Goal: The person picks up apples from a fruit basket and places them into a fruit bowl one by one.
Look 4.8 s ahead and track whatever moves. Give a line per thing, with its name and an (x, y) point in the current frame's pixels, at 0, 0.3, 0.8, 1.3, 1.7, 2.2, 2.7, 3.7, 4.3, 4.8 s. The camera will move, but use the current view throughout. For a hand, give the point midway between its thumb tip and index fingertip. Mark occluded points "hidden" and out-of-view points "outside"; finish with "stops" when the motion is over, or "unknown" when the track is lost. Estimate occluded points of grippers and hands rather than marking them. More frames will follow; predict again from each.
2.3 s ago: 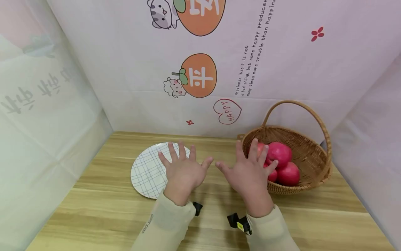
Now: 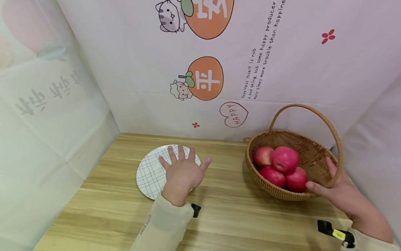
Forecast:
wicker basket with handle: (293, 161) (293, 161) (293, 162) (292, 163) (287, 163) (281, 163) (277, 164) stops
red apple: (285, 159) (285, 159) (285, 159) (285, 159) (285, 159) (285, 159) (285, 159) (285, 159) (275, 169) (274, 170)
right hand: (323, 168) (321, 168) (321, 170) (319, 173) (313, 172) (307, 172) (303, 172) (298, 172) stops

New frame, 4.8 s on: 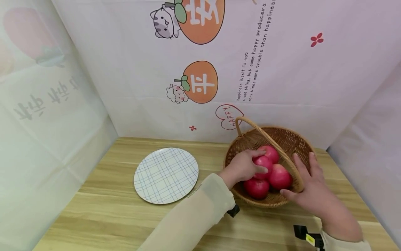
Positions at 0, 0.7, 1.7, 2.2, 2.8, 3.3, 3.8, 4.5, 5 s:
red apple: (260, 167) (260, 170) (257, 169) (256, 170) (257, 170) (229, 158) (185, 149) (153, 154) (151, 159)
left hand: (271, 160) (273, 166) (266, 167) (266, 167) (266, 166) (236, 153) (188, 143) (161, 150) (159, 156)

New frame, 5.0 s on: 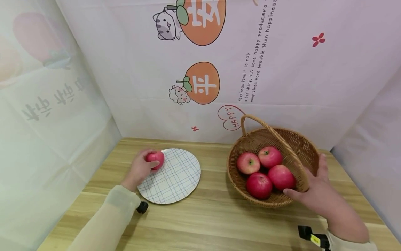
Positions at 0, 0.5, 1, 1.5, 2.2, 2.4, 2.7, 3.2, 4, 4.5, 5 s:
left hand: (161, 157) (159, 158) (157, 156) (158, 152) (158, 145) (164, 144) (184, 145) (218, 153) (253, 163) (260, 166) (262, 166)

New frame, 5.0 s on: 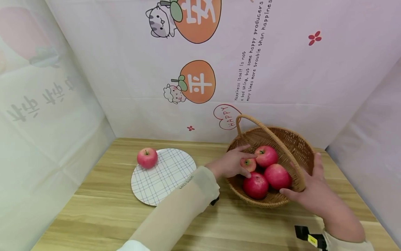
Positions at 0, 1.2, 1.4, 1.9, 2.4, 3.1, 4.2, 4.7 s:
red and yellow apple: (246, 163) (246, 163) (246, 163) (246, 163) (246, 160) (244, 158) (180, 188) (149, 189)
left hand: (258, 166) (255, 165) (255, 165) (258, 164) (254, 161) (253, 159) (188, 187) (159, 187)

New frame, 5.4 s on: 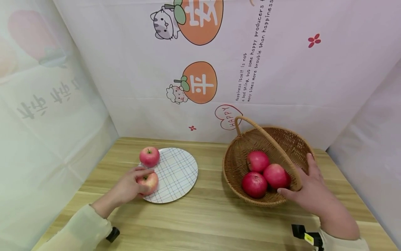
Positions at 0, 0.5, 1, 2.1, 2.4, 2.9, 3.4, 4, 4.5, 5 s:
left hand: (156, 179) (156, 177) (155, 176) (154, 181) (165, 181) (207, 189) (243, 179) (263, 181) (267, 183) (270, 183)

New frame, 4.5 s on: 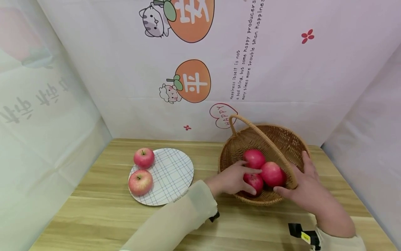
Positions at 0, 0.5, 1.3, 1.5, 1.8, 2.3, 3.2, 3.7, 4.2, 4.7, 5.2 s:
red apple: (252, 183) (252, 183) (251, 182) (252, 182) (251, 182) (250, 183) (243, 167) (222, 155) (184, 142) (173, 150) (171, 153)
left hand: (263, 182) (266, 182) (264, 180) (263, 180) (263, 181) (261, 181) (249, 163) (229, 150) (193, 138) (182, 146) (180, 148)

